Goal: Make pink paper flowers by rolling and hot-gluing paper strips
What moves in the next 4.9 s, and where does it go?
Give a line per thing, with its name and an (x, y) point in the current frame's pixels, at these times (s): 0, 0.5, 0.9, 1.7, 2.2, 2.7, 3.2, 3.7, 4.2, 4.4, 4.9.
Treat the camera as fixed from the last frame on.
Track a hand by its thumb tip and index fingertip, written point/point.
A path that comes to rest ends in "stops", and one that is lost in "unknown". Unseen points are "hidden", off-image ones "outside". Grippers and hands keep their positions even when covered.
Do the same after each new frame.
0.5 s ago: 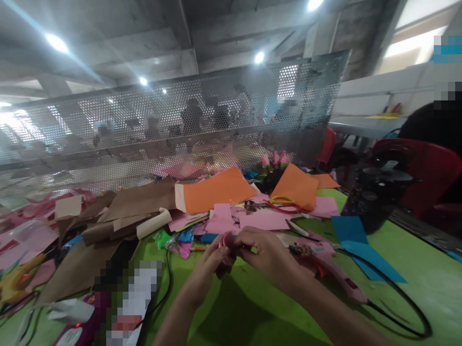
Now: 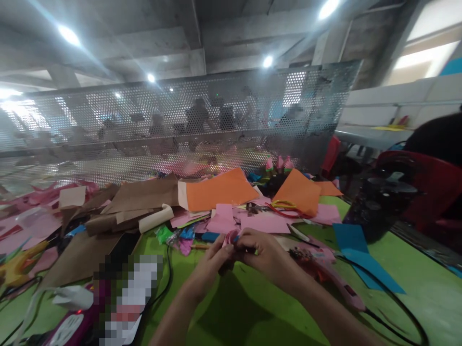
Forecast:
left hand: (233, 244)/(237, 235) (232, 245)/(239, 242) (232, 246)/(236, 248) (232, 251)/(238, 246) (231, 250)/(238, 244) (233, 252)/(238, 249) stops
right hand: (230, 251)/(232, 261) (233, 256)/(231, 264) (236, 256)/(234, 264) (231, 259)/(233, 267) (231, 260)/(232, 268) (234, 258)/(235, 267) (236, 257)/(235, 265) (234, 256)/(236, 265) (235, 257)/(239, 266) (236, 259)/(239, 266) (231, 258)/(231, 267)

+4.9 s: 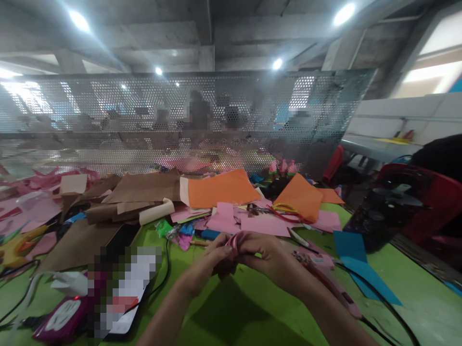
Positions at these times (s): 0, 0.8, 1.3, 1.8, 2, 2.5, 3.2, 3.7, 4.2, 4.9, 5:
pink rolled paper flower: (235, 242) (231, 246) (232, 243) (232, 244) (232, 244) (226, 237) (228, 238) (229, 239) stops
left hand: (234, 245)/(237, 249) (228, 250)/(233, 249) (230, 251)/(233, 249) (231, 249)/(236, 245) (233, 251)/(238, 245) (227, 242)/(229, 240) (231, 245)/(231, 241) (229, 247)/(232, 246) (231, 248)/(232, 241) (234, 249)/(233, 246) (235, 249)/(234, 246)
right hand: (233, 257)/(232, 266) (236, 254)/(234, 262) (240, 253)/(237, 250) (235, 256)/(238, 263) (235, 257)/(236, 265) (237, 248)/(234, 248) (237, 254)/(230, 258) (231, 254)/(235, 259) (235, 252)/(232, 254) (234, 253)/(233, 255) (233, 253)/(233, 257)

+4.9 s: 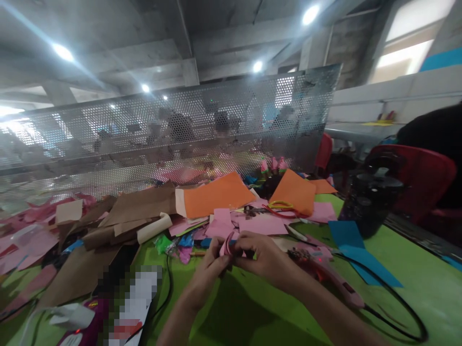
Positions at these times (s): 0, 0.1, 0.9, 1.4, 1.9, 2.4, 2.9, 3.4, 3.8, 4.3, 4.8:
left hand: (231, 254)/(230, 251) (231, 255)/(231, 251) (229, 249)/(227, 247) (233, 254)/(234, 249) (232, 252)/(233, 247) (230, 252)/(234, 250) (226, 249)/(234, 249) (227, 254)/(238, 246) (225, 252)/(234, 249) (225, 251)/(234, 240) (228, 255)/(233, 251)
right hand: (231, 259)/(231, 261) (230, 259)/(230, 263) (236, 239)/(233, 229) (232, 243)/(231, 234) (233, 246)/(236, 255) (232, 247)/(238, 255) (230, 250)/(236, 258) (230, 249)/(239, 261) (231, 249)/(241, 261) (230, 260)/(233, 264) (233, 261)/(233, 265)

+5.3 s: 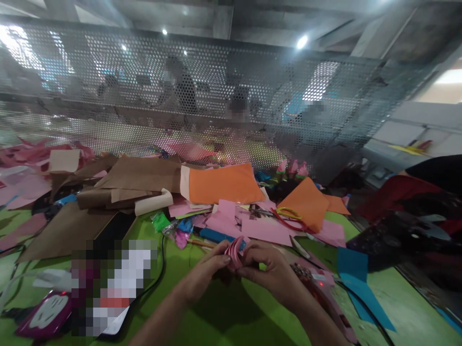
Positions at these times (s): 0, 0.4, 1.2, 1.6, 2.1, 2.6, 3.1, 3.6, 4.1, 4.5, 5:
pink rolled paper flower: (235, 253) (234, 253) (236, 254) (236, 253) (237, 252) (233, 246) (231, 243) (232, 246) (235, 251) stops
left hand: (231, 257)/(239, 252) (230, 258)/(236, 255) (235, 261)/(235, 258) (235, 264)/(236, 259) (233, 256)/(239, 252) (231, 248)/(238, 243) (229, 247)/(236, 239) (227, 248)/(236, 242) (230, 250)/(234, 253) (230, 252)/(235, 254) (230, 250)/(235, 250)
right hand: (234, 269)/(241, 276) (236, 267)/(241, 274) (237, 271)/(236, 274) (236, 269)/(238, 272) (237, 263)/(234, 267) (240, 259)/(240, 261) (238, 264)/(232, 267) (240, 259)/(236, 258) (240, 259)/(237, 264) (241, 259)/(238, 261) (242, 261)/(236, 260)

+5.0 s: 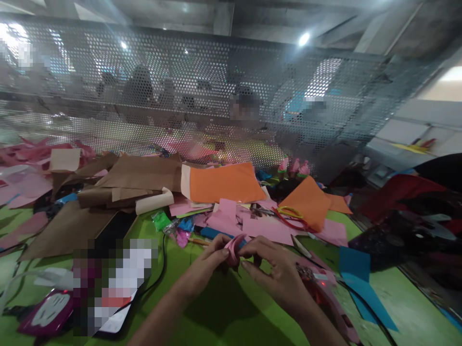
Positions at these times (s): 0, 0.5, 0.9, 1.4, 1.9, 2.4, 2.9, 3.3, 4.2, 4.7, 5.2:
left hand: (231, 249)/(236, 249) (231, 250)/(235, 251) (232, 251)/(236, 253) (231, 251)/(234, 255) (233, 255)/(239, 257) (233, 254)/(238, 257) (233, 255)/(238, 258) (230, 252)/(234, 256) (230, 249)/(233, 257) (233, 253)/(236, 259) (234, 255)/(236, 259)
right hand: (244, 261)/(237, 259) (239, 261)/(234, 265) (239, 263)/(234, 268) (241, 266)/(235, 270) (241, 268)/(234, 271) (239, 267)/(234, 274) (241, 267)/(232, 270) (240, 267)/(228, 269) (237, 271)/(233, 275) (235, 270)/(230, 269) (236, 268)/(228, 264)

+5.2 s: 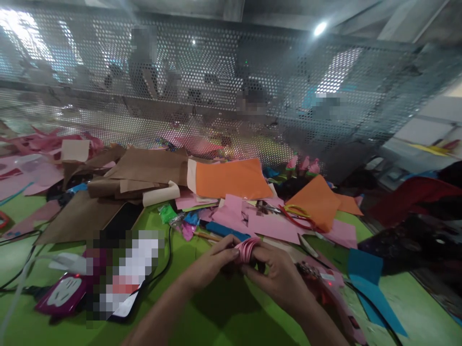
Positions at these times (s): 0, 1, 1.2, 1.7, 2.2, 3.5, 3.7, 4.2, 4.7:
pink rolled paper flower: (246, 251) (240, 253) (236, 253) (234, 249) (237, 249) (239, 246) (238, 244) (240, 246) (242, 248)
left hand: (241, 252)/(243, 255) (233, 248)/(239, 252) (231, 247)/(240, 247) (230, 246)/(237, 248) (233, 249)/(234, 247) (235, 250)/(235, 243) (234, 249)/(235, 243) (235, 249)/(237, 246) (235, 249)/(238, 248)
right hand: (242, 265)/(234, 260) (241, 270)/(237, 271) (243, 267)/(240, 266) (247, 261)/(246, 261) (247, 259)/(243, 262) (251, 251)/(248, 251) (249, 254)/(245, 250) (243, 256)/(242, 261) (247, 256)/(243, 262)

